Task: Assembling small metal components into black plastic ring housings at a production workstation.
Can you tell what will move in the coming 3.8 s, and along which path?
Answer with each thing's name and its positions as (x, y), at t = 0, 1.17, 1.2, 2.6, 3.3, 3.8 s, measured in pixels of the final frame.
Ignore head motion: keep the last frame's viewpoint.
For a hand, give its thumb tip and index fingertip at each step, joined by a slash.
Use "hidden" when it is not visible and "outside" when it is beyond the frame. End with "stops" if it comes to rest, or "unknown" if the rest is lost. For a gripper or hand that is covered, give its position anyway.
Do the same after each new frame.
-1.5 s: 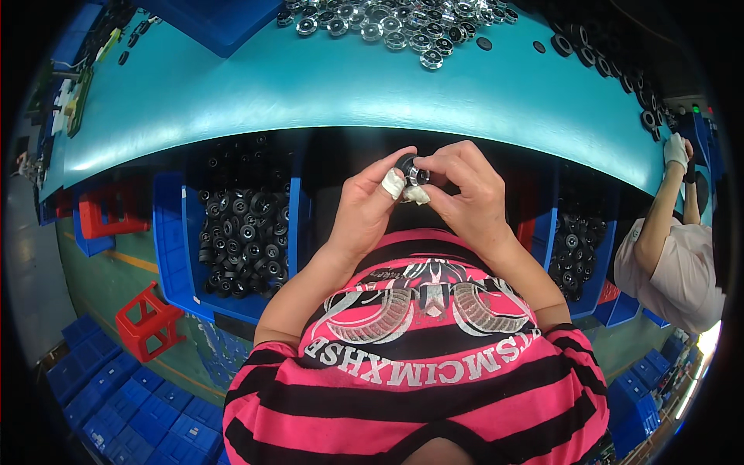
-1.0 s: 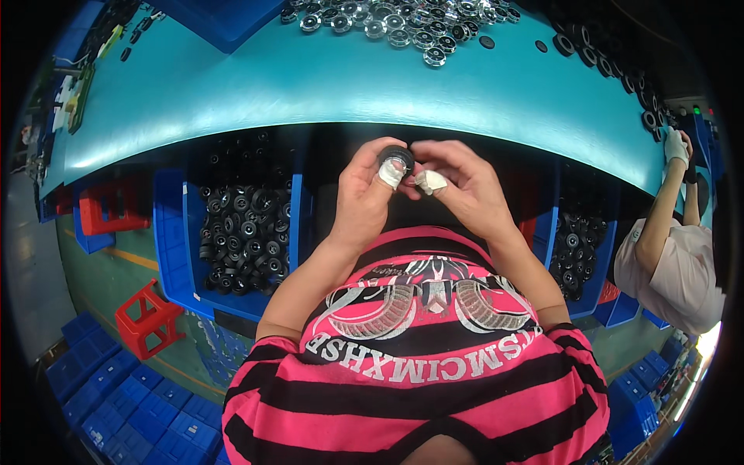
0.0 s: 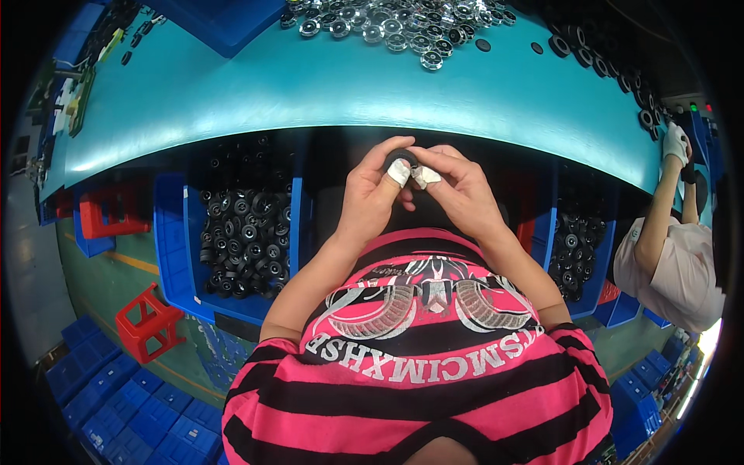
black rubber ring tire: (400, 162) (407, 168) (407, 168) (366, 183) hidden hidden
chrome wheel hub: hidden (409, 168) (409, 168) (367, 183) hidden hidden
left hand: (407, 167)/(412, 141) (417, 191)/(416, 148) (420, 192)/(417, 148) (379, 207)/(372, 167) (326, 196)/(324, 165) (387, 153)/(419, 134)
right hand: (422, 177)/(408, 150) (423, 170)/(410, 160) (425, 169)/(411, 160) (477, 158)/(475, 145) (522, 7)/(525, 1) (436, 163)/(429, 139)

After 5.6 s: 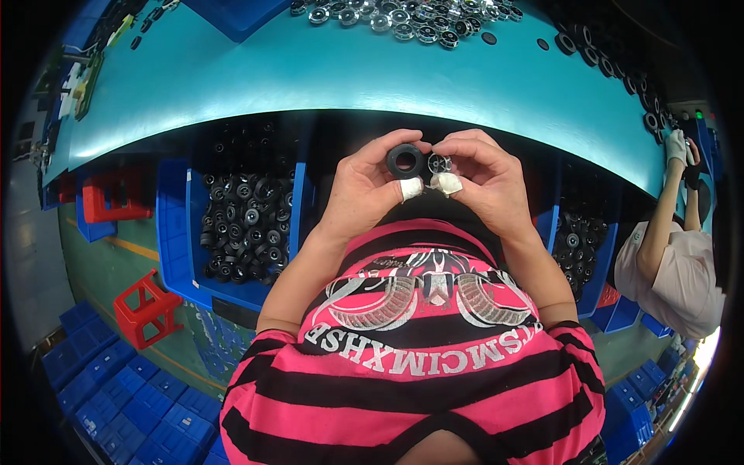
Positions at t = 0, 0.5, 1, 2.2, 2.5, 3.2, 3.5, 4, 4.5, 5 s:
black rubber ring tire: (405, 162) (416, 166) (408, 157) hidden hidden (406, 157) (409, 148) (414, 149) (407, 153) (409, 157)
chrome wheel hub: (439, 163) (434, 167) hidden hidden hidden hidden (410, 147) (409, 150) (408, 152) (408, 158)
left hand: (421, 186)/(419, 135) (419, 186)/(426, 141) (420, 163)/(419, 137) (410, 158)/(420, 144) (407, 158)/(419, 144) (401, 154)/(413, 141) (415, 167)/(423, 132) (412, 166)/(414, 131) (418, 171)/(416, 135) (417, 176)/(418, 138)
right hand: (441, 181)/(437, 156) (439, 176)/(433, 153) (427, 177)/(417, 149) (424, 171)/(418, 149) (423, 173)/(418, 152) (419, 170)/(416, 149) (429, 163)/(417, 139) (417, 154)/(415, 142) (424, 156)/(413, 145) (421, 160)/(413, 150)

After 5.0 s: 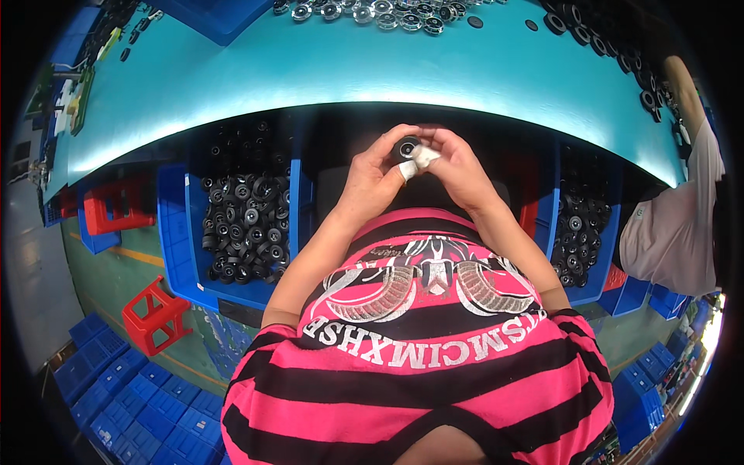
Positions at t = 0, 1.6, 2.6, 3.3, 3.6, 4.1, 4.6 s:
left hand: (417, 166)/(416, 129) (409, 173)/(404, 137) (257, 164)/(235, 146) (267, 192)/(247, 176) (263, 164)/(253, 148) (291, 263)/(284, 245) (273, 225)/(269, 202)
right hand: (420, 150)/(412, 141) (414, 146)/(405, 137) (416, 163)/(400, 151) (389, 197)/(379, 187) (390, 197)/(383, 188) (426, 161)/(412, 147) (523, 1)/outside

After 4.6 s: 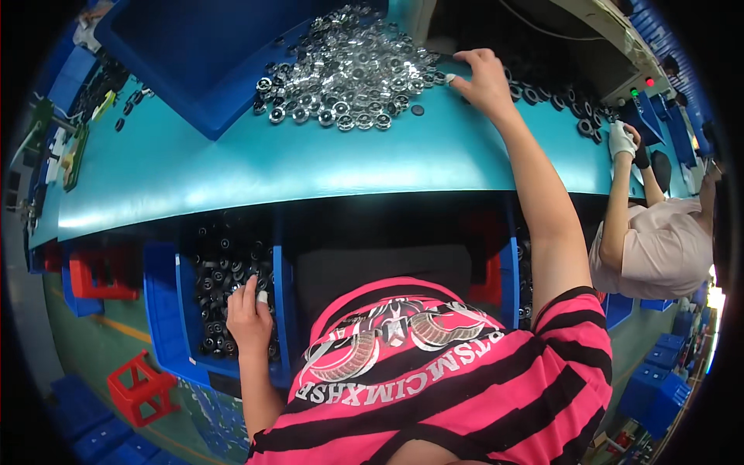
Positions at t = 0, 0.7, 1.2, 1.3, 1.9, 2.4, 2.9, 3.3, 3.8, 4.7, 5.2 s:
black rubber ring tire: hidden (458, 79) (376, 200) (376, 202) (376, 216) (371, 222) (369, 223) (373, 227) (365, 225) (367, 238) (366, 234)
chrome wheel hub: hidden hidden hidden hidden hidden (406, 224) (396, 226) (379, 227) (367, 228) (368, 240) hidden
left hand: (260, 300)/(255, 279) (370, 240)/(376, 221) (395, 218)/(385, 178) (395, 222)/(383, 182) (354, 209)/(385, 203) (345, 211)/(381, 205) (343, 213)/(376, 209) (354, 217)/(382, 210) (368, 227)/(374, 211) (370, 240)/(375, 229) (369, 233)/(371, 222)
right hand: (456, 78)/(461, 57) (454, 95)/(456, 67) (431, 135)/(422, 109) (433, 107)/(427, 85) (433, 116)/(433, 99) (410, 237)/(406, 206) (399, 241)/(399, 217) (389, 240)/(390, 228) (392, 237)/(385, 215) (381, 246)/(374, 232) (380, 246)/(372, 232)

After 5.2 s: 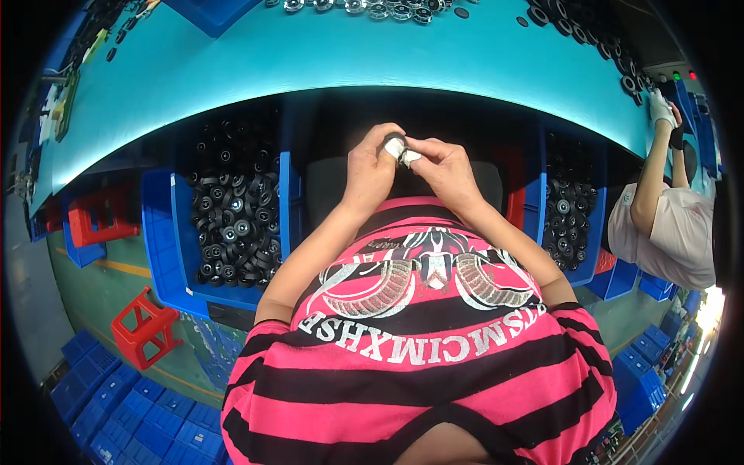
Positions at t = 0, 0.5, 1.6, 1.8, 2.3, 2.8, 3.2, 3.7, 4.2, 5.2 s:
black rubber ring tire: (394, 144) (408, 144) (426, 140) (417, 146) (413, 145) (407, 140) (403, 146) (419, 153) (412, 145) hidden
chrome wheel hub: hidden hidden (429, 140) (418, 146) (413, 142) (407, 139) (403, 144) (408, 145) (413, 145) hidden
left hand: (398, 142)/(401, 131) (409, 164)/(412, 127) (420, 165)/(418, 126) (410, 162)/(416, 129) (401, 160)/(410, 129) (403, 155)/(405, 127) (409, 163)/(409, 129) (422, 176)/(420, 133) (415, 161)/(412, 128) (374, 170)/(389, 141)
right hand: (410, 159)/(402, 143) (412, 151)/(404, 137) (430, 144)/(418, 145) (425, 149)/(416, 147) (414, 149)/(410, 139) (424, 141)/(410, 144) (422, 160)/(409, 155) (423, 156)/(401, 153) (433, 156)/(415, 145) (552, 33)/(563, 19)

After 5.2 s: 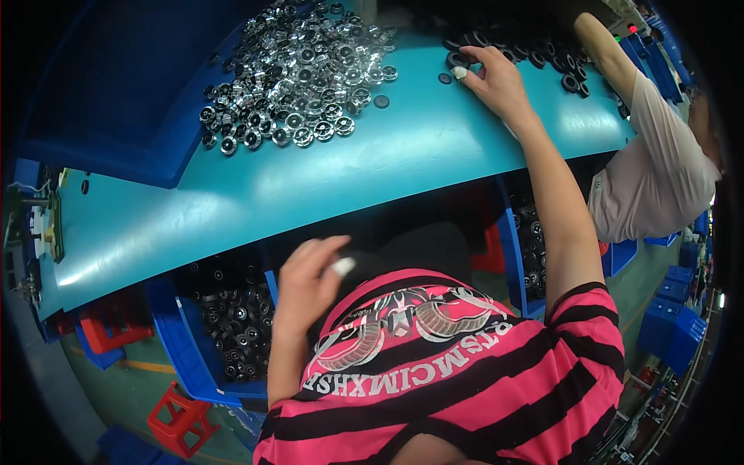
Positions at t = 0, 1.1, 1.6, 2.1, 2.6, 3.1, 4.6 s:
black rubber ring tire: (458, 60) (347, 215) (351, 224) (347, 227) (346, 229) (347, 228) (353, 227)
chrome wheel hub: hidden hidden hidden (356, 109) (379, 219) (380, 232) (357, 231)
left hand: (340, 264)/(343, 240) (372, 231)/(346, 194) (358, 236)/(356, 209) (319, 229)/(355, 209) (317, 230)/(350, 207) (319, 234)/(348, 209) (357, 236)/(361, 211)
right hand: (458, 74)/(465, 52) (366, 126)/(375, 114) (359, 117)/(357, 95) (356, 131)/(351, 106) (386, 230)/(374, 206) (379, 245)/(377, 222) (373, 238)/(368, 236)

